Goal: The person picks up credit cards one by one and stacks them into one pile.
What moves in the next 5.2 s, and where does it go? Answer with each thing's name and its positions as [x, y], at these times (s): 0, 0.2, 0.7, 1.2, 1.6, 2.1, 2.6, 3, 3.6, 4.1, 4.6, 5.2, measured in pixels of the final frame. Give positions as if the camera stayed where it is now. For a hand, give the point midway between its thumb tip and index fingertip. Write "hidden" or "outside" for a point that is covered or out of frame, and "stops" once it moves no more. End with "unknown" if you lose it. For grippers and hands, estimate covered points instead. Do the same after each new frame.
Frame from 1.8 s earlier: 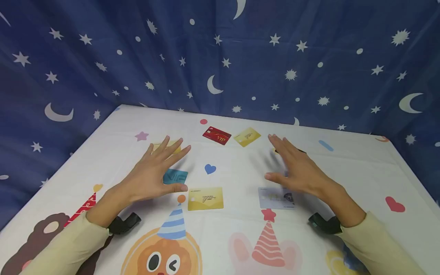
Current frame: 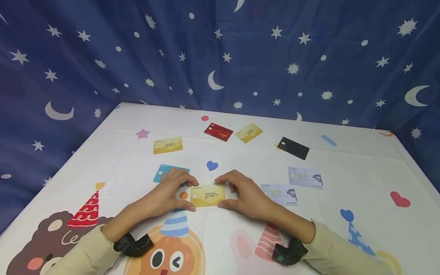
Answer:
gold VIP card: [208, 196] [208, 197] [209, 196] [209, 194] [212, 185] [224, 170] [238, 159] [244, 153] [244, 156] stops
left hand: [196, 197] [196, 197] [197, 197] [198, 193] [200, 186] [211, 170] [225, 158] [231, 151] [232, 155] stops
right hand: [216, 193] [215, 194] [215, 194] [215, 196] [221, 187] [234, 169] [249, 159] [253, 153] [252, 156] [251, 158] stops

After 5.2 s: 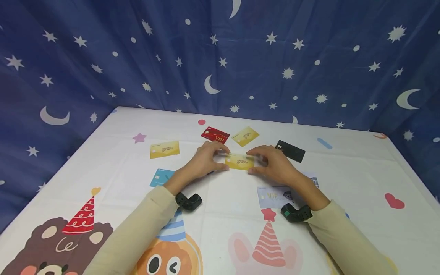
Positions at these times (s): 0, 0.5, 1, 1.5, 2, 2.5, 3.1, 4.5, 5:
teal VIP card: [162, 178] [162, 178] [162, 178] [162, 178] [169, 179] [169, 179] [170, 179] [176, 170] [192, 164]
left hand: [228, 160] [210, 163] [173, 172] [162, 173] [162, 175] [162, 175] [163, 175] [161, 169] [177, 162]
right hand: [247, 162] [228, 162] [197, 169] [179, 175] [176, 180] [174, 180] [174, 179] [188, 169] [203, 162]

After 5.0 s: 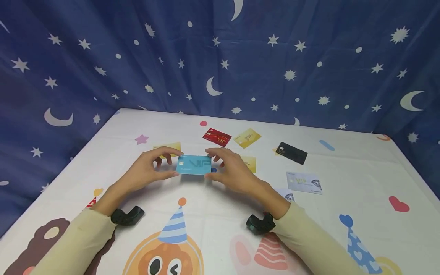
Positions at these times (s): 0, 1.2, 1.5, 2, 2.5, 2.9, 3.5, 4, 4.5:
teal VIP card: [194, 165] [234, 151] [241, 152] [241, 160] [241, 162] stops
left hand: [179, 164] [218, 152] [225, 152] [227, 161] [228, 162] [227, 162] [227, 161] [217, 156] [167, 153]
right hand: [205, 164] [246, 149] [252, 151] [250, 159] [250, 163] [250, 164] [249, 165] [235, 160] [201, 161]

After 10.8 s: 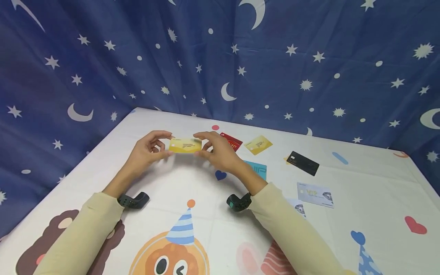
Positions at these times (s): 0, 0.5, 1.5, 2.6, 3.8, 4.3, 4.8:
gold VIP card: [186, 146] [203, 150] [239, 157] [253, 169] stops
left hand: [171, 144] [190, 148] [226, 153] [242, 165] stops
right hand: [194, 145] [212, 150] [248, 159] [261, 171] stops

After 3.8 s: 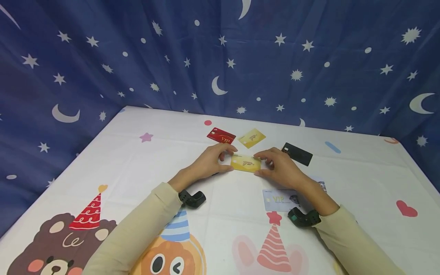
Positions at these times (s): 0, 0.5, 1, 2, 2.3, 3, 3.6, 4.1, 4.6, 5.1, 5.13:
left hand: [234, 160] [234, 160] [233, 161] [240, 168] [243, 175] [262, 193] [265, 199] [269, 200] [269, 197] [273, 197] [273, 197]
right hand: [254, 165] [254, 165] [254, 165] [278, 167] [284, 178] [291, 195] stops

